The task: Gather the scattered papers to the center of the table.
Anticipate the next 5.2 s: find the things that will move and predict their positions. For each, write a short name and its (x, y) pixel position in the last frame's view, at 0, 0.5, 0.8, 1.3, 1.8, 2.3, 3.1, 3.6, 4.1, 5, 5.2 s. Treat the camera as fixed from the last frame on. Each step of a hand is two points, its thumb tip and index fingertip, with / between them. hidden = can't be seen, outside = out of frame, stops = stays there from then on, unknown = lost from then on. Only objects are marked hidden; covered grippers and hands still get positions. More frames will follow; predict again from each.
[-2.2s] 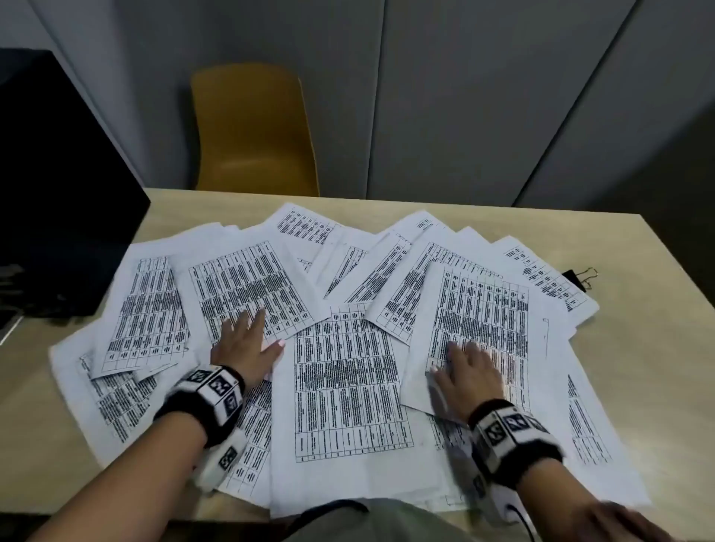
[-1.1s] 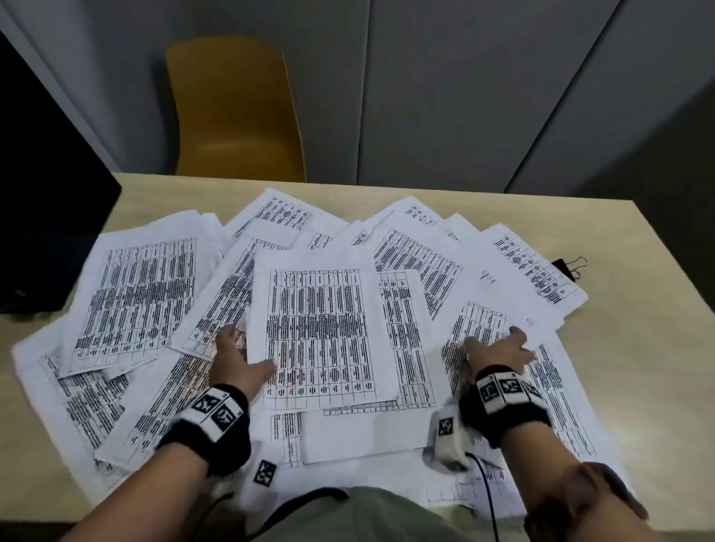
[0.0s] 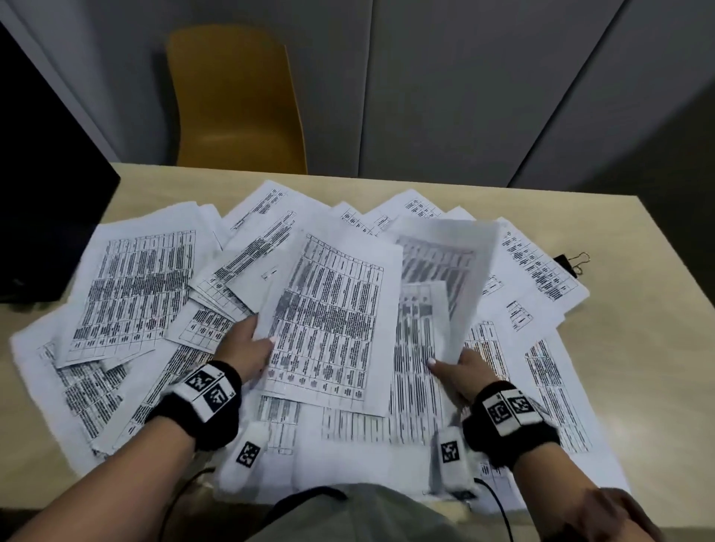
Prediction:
printed paper sheets: (330, 318) (359, 331) (383, 319) (378, 322) (378, 326) (365, 342) (333, 326) (323, 341) (322, 341) (320, 338) (317, 337)
printed paper sheets: (409, 259) (409, 259) (409, 259) (409, 259) (409, 259) (409, 259) (409, 259) (409, 259) (471, 279) (475, 274) (479, 280)
left hand: (269, 340)/(269, 318) (278, 299)/(257, 274) (285, 346)/(271, 333) (258, 321)/(215, 301) (266, 337)/(232, 308) (268, 383)/(274, 381) (279, 362)/(277, 346) (268, 378)/(261, 358) stops
right hand: (426, 360)/(435, 365) (419, 367)/(421, 357) (436, 363)/(439, 356) (432, 367)/(433, 356) (431, 370)/(435, 360) (423, 377)/(425, 357) (445, 337)/(451, 330) (477, 313)/(533, 325) (474, 308)/(544, 312) (476, 302)/(531, 270) (488, 308)/(502, 304)

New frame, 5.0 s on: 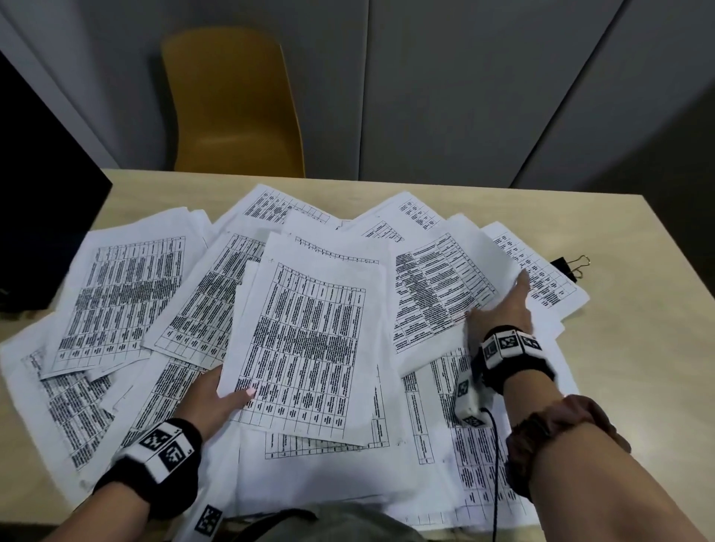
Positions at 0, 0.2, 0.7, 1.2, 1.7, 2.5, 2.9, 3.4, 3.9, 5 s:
printed paper sheets: (307, 346) (305, 345) (302, 343) (302, 345) (304, 349) (293, 361) (267, 327) hidden hidden hidden
printed paper sheets: (441, 291) (443, 294) (436, 336) (447, 320) (526, 240) (490, 244) (337, 357) (313, 372) stops
printed paper sheets: hidden hidden hidden hidden hidden hidden (466, 326) (455, 335) (454, 333) (445, 329)
left hand: (254, 389)/(249, 371) (254, 389)/(249, 371) (251, 387)/(249, 368) (252, 389)/(252, 374) (253, 390)/(252, 376) (253, 384)/(250, 372) (259, 371)/(253, 364) (249, 386)/(244, 367) stops
right hand: (470, 308)/(526, 274) (481, 315)/(496, 310) (449, 362)/(494, 347) (425, 368)/(440, 380) (528, 309)/(538, 314) (468, 305)/(478, 311) (388, 385)/(396, 349) (473, 360)/(510, 352) (478, 371)/(497, 360) (440, 363)/(473, 363)

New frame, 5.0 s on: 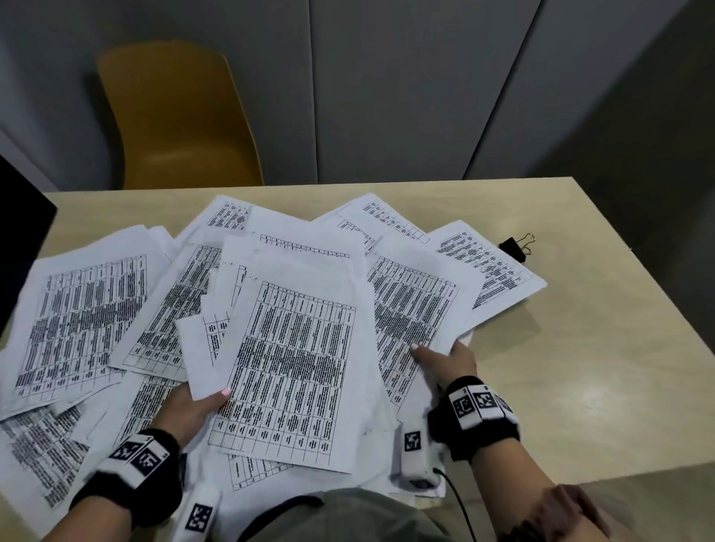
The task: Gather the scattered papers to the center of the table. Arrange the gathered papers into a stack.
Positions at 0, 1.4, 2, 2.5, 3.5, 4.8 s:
printed paper sheets: (416, 313) (424, 321) (434, 290) (463, 204) (337, 339) (290, 365)
left hand: (230, 393)/(221, 385) (235, 390)/(227, 377) (238, 391)/(229, 376) (240, 388)/(229, 374) (241, 368)/(237, 374) (232, 388)/(230, 378)
right hand: (415, 345)/(445, 342) (429, 366)/(441, 358) (491, 323)/(472, 304) (548, 210)/(541, 191) (385, 362)/(386, 339) (423, 286)/(432, 260)

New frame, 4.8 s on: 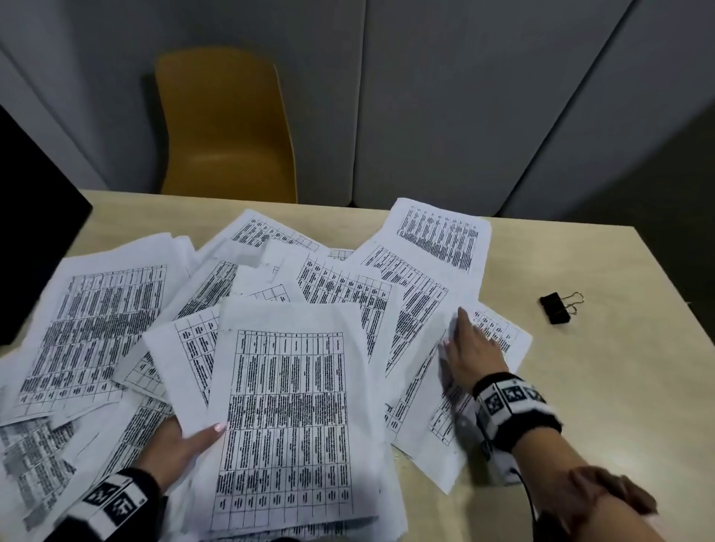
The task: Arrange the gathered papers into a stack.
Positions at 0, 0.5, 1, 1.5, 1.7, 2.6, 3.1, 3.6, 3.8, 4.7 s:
printed paper sheets: (290, 413) (289, 415) (289, 415) (288, 417) (290, 416) (295, 419) (294, 416) (291, 424) (242, 364) hidden
printed paper sheets: (430, 307) (448, 324) (436, 319) (436, 312) (433, 316) (510, 274) (652, 216) (560, 275) (415, 320) (329, 378)
left hand: (227, 427)/(226, 416) (224, 428)/(223, 413) (224, 427)/(221, 412) (227, 425)/(224, 411) (227, 425)/(223, 409) (228, 422)/(224, 417) (228, 426)/(228, 414) (231, 415)/(222, 420) (218, 393)/(219, 413) (255, 431)/(252, 413)
right hand: (448, 338)/(462, 308) (468, 392)/(507, 376) (438, 351)/(504, 351) (426, 353)/(458, 363) (407, 367)/(423, 381) (523, 356)/(525, 367) (599, 320)/(591, 324) (526, 347)/(532, 347) (443, 382)/(448, 380) (377, 421)/(385, 402)

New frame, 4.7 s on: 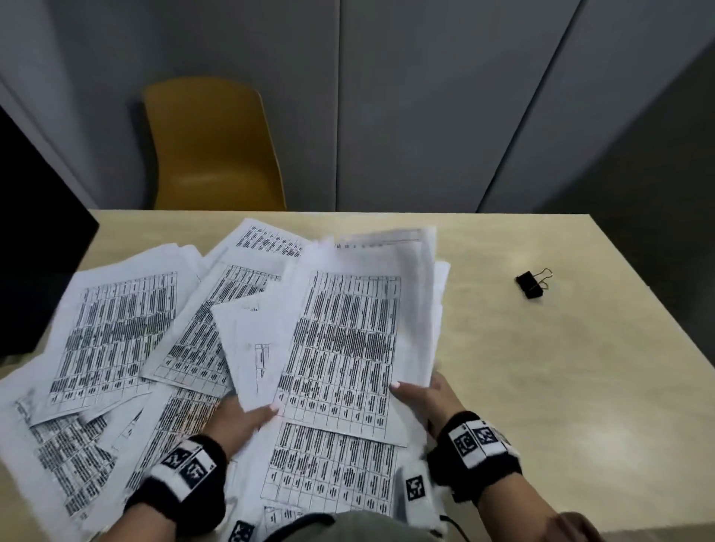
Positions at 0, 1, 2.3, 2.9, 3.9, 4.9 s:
printed paper sheets: (344, 346) (367, 325) (356, 333) stops
printed paper sheets: (114, 333) (156, 345) (156, 347) (158, 360) (176, 341) (196, 339)
left hand: (278, 406)/(273, 393) (198, 391)/(160, 359) (130, 400)/(131, 398) (114, 425)/(117, 406) (204, 385)/(189, 380) (186, 402)/(177, 397)
right hand: (387, 387)/(391, 373) (400, 380)/(406, 372) stops

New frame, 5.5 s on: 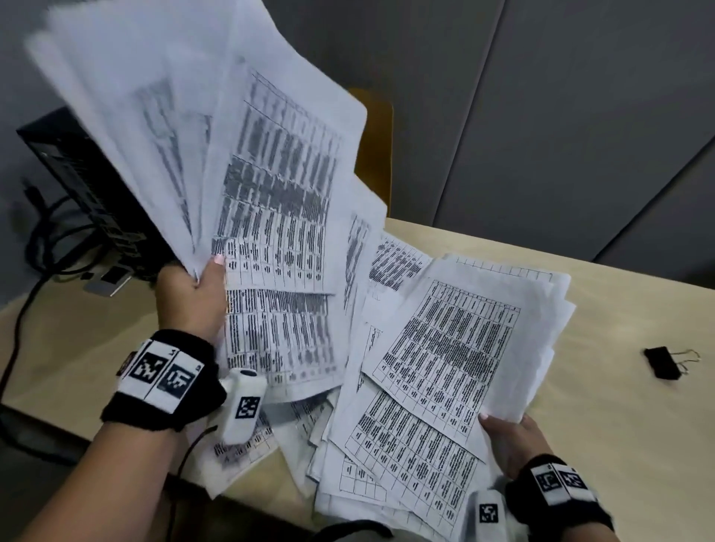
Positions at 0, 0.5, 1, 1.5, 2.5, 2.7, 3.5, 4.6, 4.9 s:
printed paper sheets: (447, 355) (506, 343) (526, 333) (527, 324) hidden hidden hidden hidden hidden
printed paper sheets: (251, 190) (358, 290) (408, 347) (418, 367) (454, 355) (456, 354) stops
printed paper sheets: (235, 453) (235, 453) (235, 453) (235, 453) (291, 366) (297, 368) (333, 343) (339, 328) (329, 336)
left hand: (218, 253)/(213, 258) (316, 328)/(312, 324) (361, 366)/(350, 365) (362, 378)/(354, 370) (295, 366)/(267, 329) (309, 332)/(269, 303) (340, 331)/(328, 317) (329, 343)/(317, 314) (328, 359)/(325, 349)
right hand: (480, 420)/(490, 411) (480, 420)/(482, 413) (463, 405)/(474, 397) (471, 404)/(476, 396) (483, 412)/(484, 417) (485, 412)/(487, 415) stops

